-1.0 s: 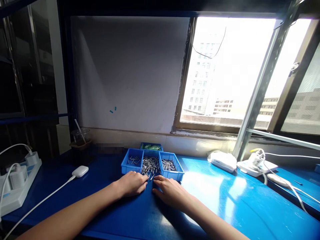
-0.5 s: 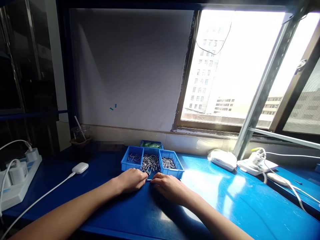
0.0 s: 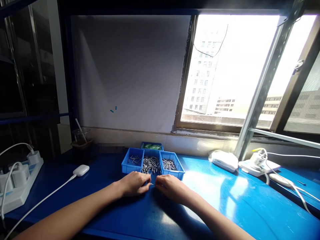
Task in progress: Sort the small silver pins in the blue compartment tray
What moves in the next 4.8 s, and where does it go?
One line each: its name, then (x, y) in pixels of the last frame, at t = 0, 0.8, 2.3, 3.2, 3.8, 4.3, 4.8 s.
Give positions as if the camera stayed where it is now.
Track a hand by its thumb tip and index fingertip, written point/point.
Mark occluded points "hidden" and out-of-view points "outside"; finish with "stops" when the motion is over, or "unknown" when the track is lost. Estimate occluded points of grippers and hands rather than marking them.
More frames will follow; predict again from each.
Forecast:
left hand: (148, 186)/(148, 186) (149, 185)/(147, 188) (151, 184)/(149, 186) (151, 185)/(143, 191) (151, 183)/(143, 189) (151, 185)/(152, 184) (149, 185)/(150, 185)
right hand: (159, 186)/(158, 190) (155, 181)/(155, 186) (156, 182)/(157, 187) (156, 180)/(154, 187) (156, 180)/(157, 188) (156, 181)/(156, 187) (155, 185)/(153, 185)

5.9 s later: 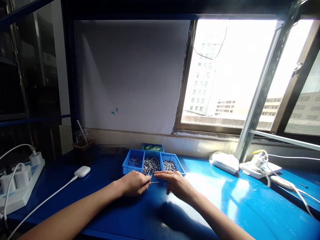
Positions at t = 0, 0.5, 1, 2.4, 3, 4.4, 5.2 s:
left hand: (148, 184)/(147, 186) (149, 182)/(147, 184) (151, 182)/(148, 184) (148, 188)/(148, 190) (150, 186)/(153, 185) (152, 186)/(144, 193) (152, 185)/(145, 193)
right hand: (169, 184)/(152, 178) (159, 184)/(159, 189) (156, 186)/(158, 192) (157, 183)/(157, 191) (155, 186)/(155, 189) (156, 182)/(160, 191) (158, 182)/(161, 192)

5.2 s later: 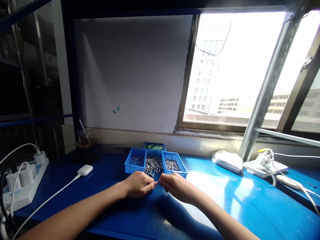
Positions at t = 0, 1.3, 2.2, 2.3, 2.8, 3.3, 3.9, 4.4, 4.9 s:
left hand: (155, 183)/(147, 191) (157, 185)/(158, 184) (153, 184)/(153, 185) (153, 184)/(153, 186) (154, 183)/(156, 184) (156, 183)/(158, 184) (151, 181)/(147, 186) (152, 183)/(145, 187) (151, 183)/(153, 185)

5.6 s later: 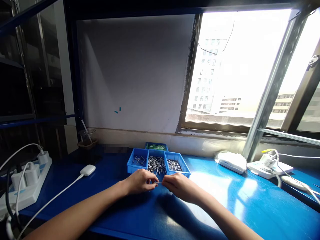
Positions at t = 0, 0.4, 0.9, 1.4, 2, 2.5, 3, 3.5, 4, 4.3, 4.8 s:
left hand: (156, 186)/(159, 186) (159, 184)/(159, 184) (158, 182)/(158, 186) (156, 179)/(156, 183) (155, 181)/(153, 183) (154, 178)/(151, 182) (154, 175)/(151, 180) (151, 185)/(148, 186) (153, 186)/(153, 185) stops
right hand: (163, 183)/(166, 191) (161, 187)/(163, 192) (162, 182)/(164, 187) (164, 181)/(165, 187) (165, 177)/(167, 184) (164, 190)/(160, 189) (164, 175)/(159, 165) (158, 188)/(152, 181) (163, 187)/(156, 188) (166, 188)/(157, 193) (165, 188)/(161, 189)

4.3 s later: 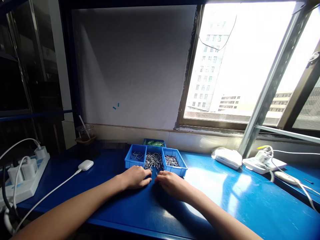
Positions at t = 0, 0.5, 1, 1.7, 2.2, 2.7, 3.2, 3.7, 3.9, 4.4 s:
left hand: (150, 180)/(151, 177) (149, 179)/(150, 179) (154, 181)/(149, 184) (153, 179)/(148, 183) (155, 179)/(155, 179) (154, 181)/(153, 180) (154, 170)/(152, 177) (154, 175)/(153, 178) (153, 177)/(151, 180) (154, 180)/(151, 182)
right hand: (162, 182)/(154, 186) (162, 182)/(158, 183) (158, 179)/(154, 181) (158, 177)/(158, 184) (159, 176)/(158, 183) (159, 179)/(155, 178) (158, 170)/(163, 178) (158, 179)/(160, 184) (158, 174)/(161, 181) (159, 179)/(163, 186)

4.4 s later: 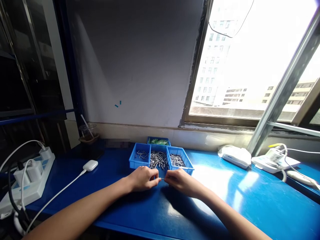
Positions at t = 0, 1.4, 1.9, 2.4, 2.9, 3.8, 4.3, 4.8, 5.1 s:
left hand: (160, 181)/(156, 183) (160, 176)/(160, 177) (158, 176)/(155, 182) (156, 175)/(154, 180) (157, 178)/(156, 179) (154, 178)/(156, 170) (154, 179)/(152, 177) (152, 177)/(147, 178) (149, 175)/(145, 176)
right hand: (165, 180)/(169, 186) (165, 178)/(165, 183) (166, 172)/(170, 182) (167, 176)/(167, 180) (166, 174)/(168, 183) (174, 164)/(168, 151) (165, 180)/(156, 175) (164, 182)/(163, 184) (168, 182)/(165, 185)

